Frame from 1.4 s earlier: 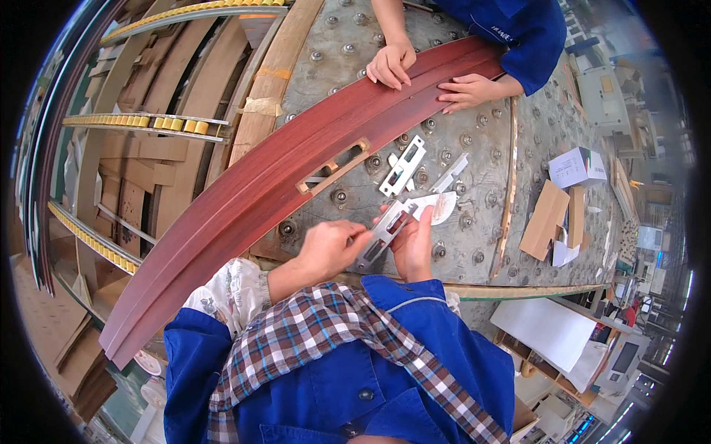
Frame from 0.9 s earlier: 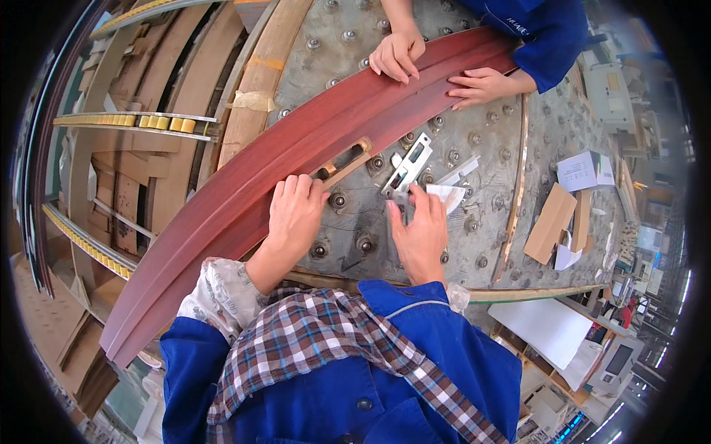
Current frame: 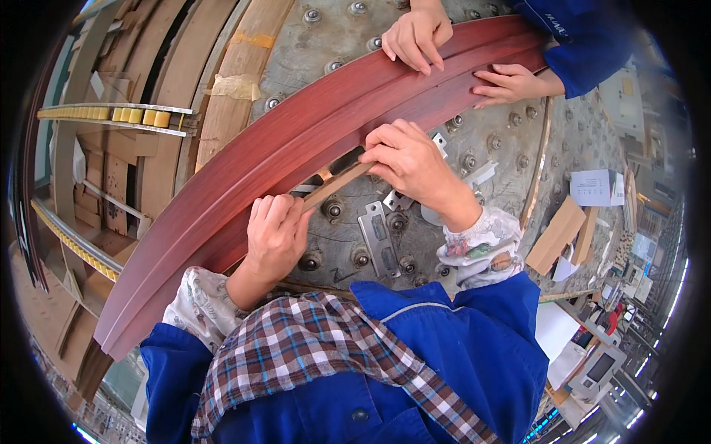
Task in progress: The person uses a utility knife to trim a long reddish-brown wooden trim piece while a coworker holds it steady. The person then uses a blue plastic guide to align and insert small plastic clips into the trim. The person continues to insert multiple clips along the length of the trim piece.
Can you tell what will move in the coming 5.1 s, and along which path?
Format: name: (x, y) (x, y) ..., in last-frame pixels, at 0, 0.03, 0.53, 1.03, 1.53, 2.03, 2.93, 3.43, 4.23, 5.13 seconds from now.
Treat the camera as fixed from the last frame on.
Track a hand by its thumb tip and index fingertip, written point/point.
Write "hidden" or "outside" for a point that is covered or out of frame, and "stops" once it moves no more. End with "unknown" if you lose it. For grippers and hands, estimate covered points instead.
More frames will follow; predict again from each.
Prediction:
long reddish-brown wooden trim piece: (317, 144) (316, 145) (308, 146) (309, 148) (319, 145) (316, 143) (310, 130) (302, 113) (301, 96) (357, 68)
metal strike plate: (403, 193) (403, 193) (403, 193) (403, 193) (403, 193) (403, 193) (403, 193) (403, 193) (440, 158) (435, 142)
left hand: (310, 213)/(303, 201) (311, 213)/(303, 201) (311, 215)/(302, 200) (303, 216)/(296, 200) (303, 216)/(296, 203) (275, 220)/(271, 181) (237, 228)/(250, 165) (217, 205)/(233, 145) (205, 193)/(230, 134) (352, 75)/(347, 65)
right hand: (374, 172)/(370, 159) (375, 172)/(369, 159) (375, 172)/(373, 159) (377, 171)/(375, 155) (379, 164)/(375, 144) (358, 185)/(365, 158) (353, 193)/(380, 136) (341, 172)/(362, 110) (424, 161)/(435, 155) (424, 137)/(430, 118)

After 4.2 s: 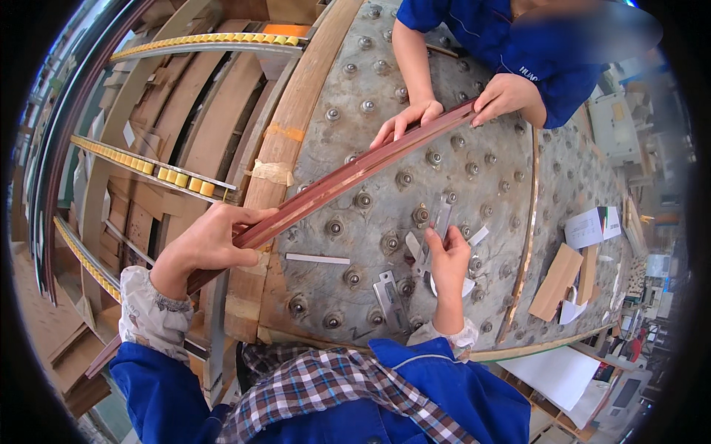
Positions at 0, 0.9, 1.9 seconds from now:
long reddish-brown wooden trim piece: (328, 186) (369, 166) (299, 177)
metal strike plate: (438, 230) (429, 219) (410, 260)
left hand: (251, 256)/(271, 212) (365, 172)/(361, 163) (212, 262)/(189, 225)
right hand: (425, 234)/(434, 227) (420, 215)/(425, 199) (416, 291)/(419, 280)

